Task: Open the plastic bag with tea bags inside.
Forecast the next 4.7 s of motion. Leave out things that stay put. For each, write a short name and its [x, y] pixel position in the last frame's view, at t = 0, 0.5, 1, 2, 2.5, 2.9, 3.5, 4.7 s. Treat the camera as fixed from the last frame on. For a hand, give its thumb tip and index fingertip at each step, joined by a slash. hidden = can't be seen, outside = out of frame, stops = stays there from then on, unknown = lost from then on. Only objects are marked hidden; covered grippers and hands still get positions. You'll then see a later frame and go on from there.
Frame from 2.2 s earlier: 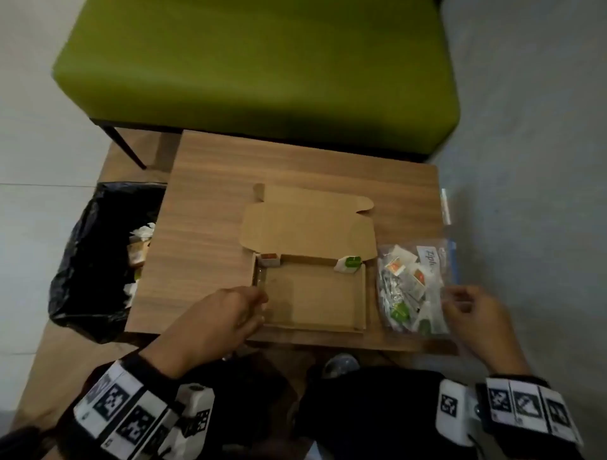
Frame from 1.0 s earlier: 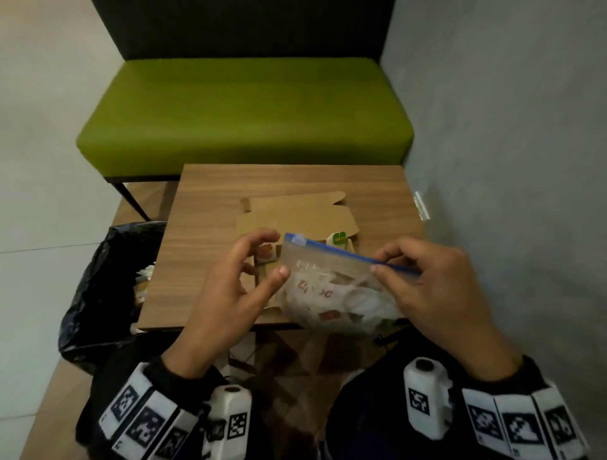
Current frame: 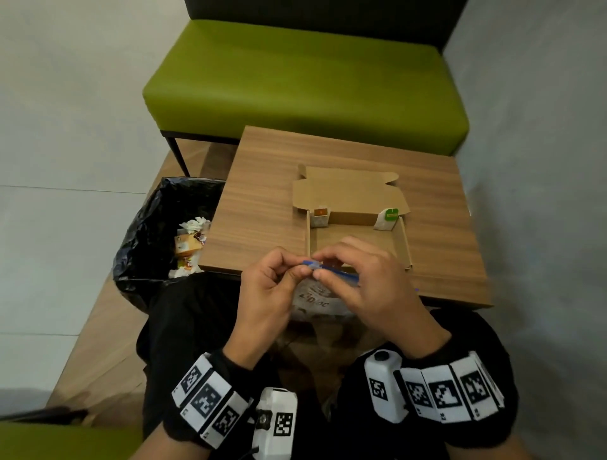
clear zip bag of tea bags: [321, 294] [289, 281] [303, 276] [325, 297] [313, 347] [322, 349] [336, 357] [338, 345]
left hand: [309, 266]/[311, 265] [235, 244]/[238, 249] [255, 250]/[260, 251] [281, 292]/[284, 299] [329, 300]/[334, 301] [307, 304]/[321, 312] [348, 311]/[345, 296] [322, 300]/[333, 296]
right hand: [315, 271]/[313, 261] [371, 280]/[364, 270] [376, 253]/[385, 295] [353, 265]/[345, 272] [340, 302]/[336, 318] [357, 326]/[367, 328] [339, 301]/[329, 311] [349, 300]/[337, 320]

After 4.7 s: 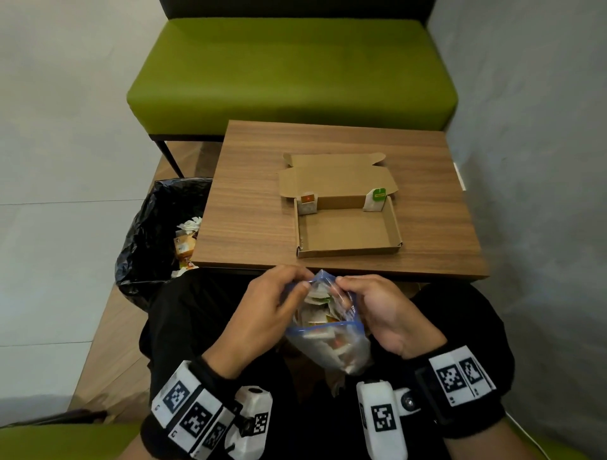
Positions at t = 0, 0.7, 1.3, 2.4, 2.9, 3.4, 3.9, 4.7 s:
clear zip bag of tea bags: [327, 324] [316, 299] [320, 323] [318, 302] [331, 315] [317, 294] [318, 308] [320, 304]
left hand: [308, 282]/[318, 277] [280, 265]/[293, 276] [310, 270]/[317, 277] [292, 268]/[301, 281] [324, 268]/[328, 281] [294, 257]/[304, 281] [287, 257]/[290, 275] [308, 273]/[300, 294]
right hand: [336, 280]/[326, 301] [349, 281]/[350, 291] [341, 278]/[332, 295] [344, 268]/[336, 272] [337, 266]/[323, 270] [337, 272]/[335, 264] [344, 277]/[333, 290] [325, 282]/[336, 268]

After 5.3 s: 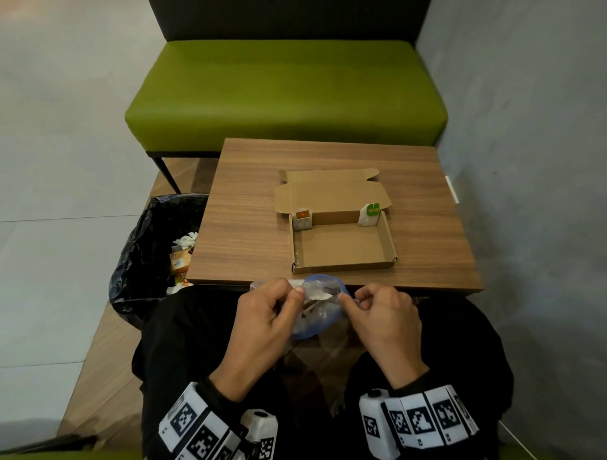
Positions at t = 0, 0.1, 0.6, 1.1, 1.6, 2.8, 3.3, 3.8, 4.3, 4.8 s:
clear zip bag of tea bags: [318, 306] [319, 308] [319, 311] [322, 319] [329, 327] [310, 330] [302, 321] [313, 312] [313, 308] [319, 315]
left hand: [300, 287]/[293, 313] [303, 291]/[299, 316] [300, 295]/[299, 272] [290, 284]/[299, 299] [313, 297]/[316, 276] [307, 283]/[307, 279] [301, 277]/[293, 300] [289, 269]/[306, 286] [304, 273]/[302, 261] [292, 263]/[296, 290]
right hand: [338, 292]/[354, 296] [334, 290]/[352, 293] [349, 300]/[346, 309] [358, 298]/[344, 301] [355, 289]/[338, 297] [329, 290]/[326, 296] [314, 290]/[329, 274] [342, 284]/[329, 288] [337, 283]/[325, 293] [338, 272]/[330, 275]

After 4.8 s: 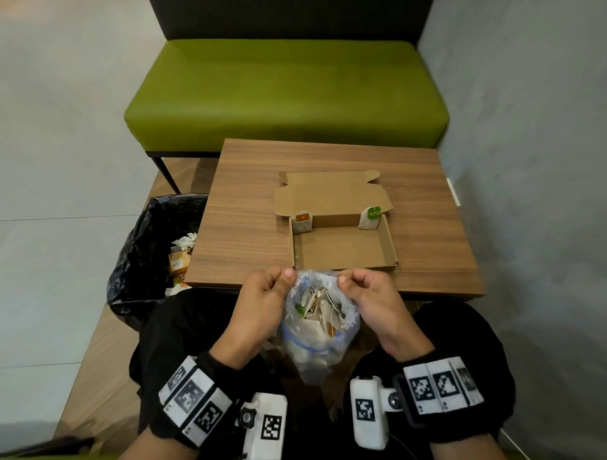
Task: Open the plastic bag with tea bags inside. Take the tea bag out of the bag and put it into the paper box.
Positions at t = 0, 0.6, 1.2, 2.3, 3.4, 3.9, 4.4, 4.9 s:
clear zip bag of tea bags: [319, 321] [313, 296] [313, 315] [281, 305] [239, 237] [247, 243] [239, 240] [238, 222]
small stack of orange-tagged tea bags: hidden hidden hidden hidden [239, 224] [247, 228] [241, 229] [265, 201]
left hand: [291, 268]/[296, 295] [270, 272]/[293, 284] [301, 275]/[300, 285] [246, 264]/[241, 297] [196, 222]/[214, 246] [211, 228]/[226, 252] [203, 222]/[216, 253] [212, 202]/[217, 233]
right hand: [339, 277]/[330, 280] [351, 280]/[341, 285] [335, 283]/[326, 296] [305, 271]/[300, 286] [239, 234]/[246, 243] [236, 231]/[250, 231] [240, 228]/[243, 228] [266, 205]/[268, 202]

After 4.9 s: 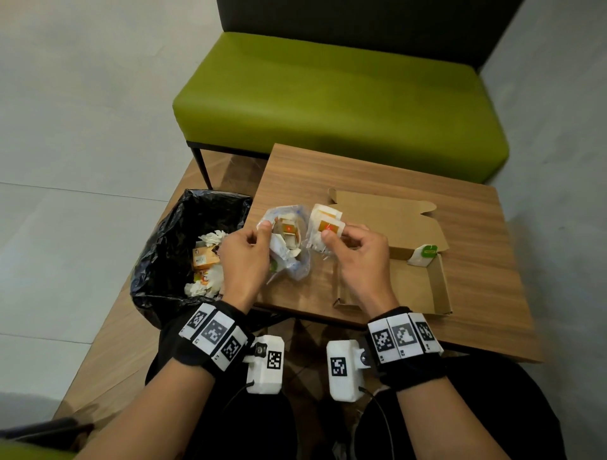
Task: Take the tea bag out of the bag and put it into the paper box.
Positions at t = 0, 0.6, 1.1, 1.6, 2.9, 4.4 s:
small stack of orange-tagged tea bags: [325, 228] [384, 239] [369, 249] [381, 246] [398, 263] [354, 251]
single tea bag with orange tag: hidden hidden hidden hidden [477, 266] [474, 295]
left hand: [266, 219]/[266, 252] [291, 234]/[252, 223] [356, 252]/[349, 237] [366, 245]/[367, 240] [377, 260]/[378, 254] [337, 277]/[333, 268]
right hand: [325, 231]/[326, 227] [378, 244]/[381, 235] [363, 251]/[362, 240] [370, 278]/[374, 244] [478, 273]/[483, 258] [351, 255]/[355, 254]

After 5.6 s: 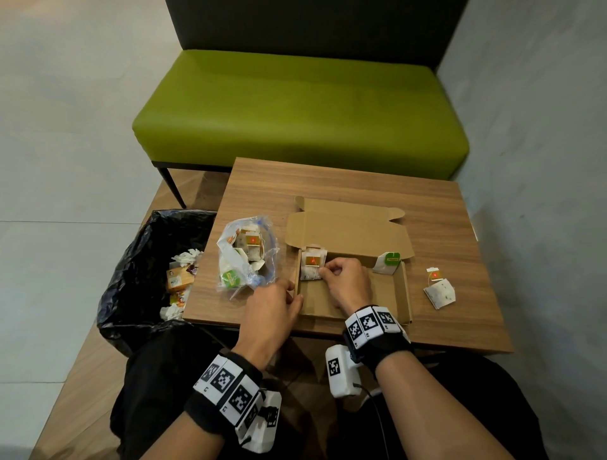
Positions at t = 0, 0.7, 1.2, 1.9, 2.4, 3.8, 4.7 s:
single tea bag with orange tag: [439, 293] [439, 293] [437, 297] [398, 280] [361, 291] [308, 265] [312, 297]
left hand: [303, 291]/[296, 282] [307, 285]/[299, 285] [329, 289]/[325, 291] [389, 286]/[386, 268] [357, 295]/[356, 284] [296, 258]/[317, 259] [320, 308]/[339, 297]
right hand: [318, 266]/[320, 272] [356, 258]/[353, 262] [435, 294]/[442, 297] [384, 281]/[383, 274] [340, 297]/[338, 289] [341, 299]/[341, 287] [315, 285]/[310, 272]

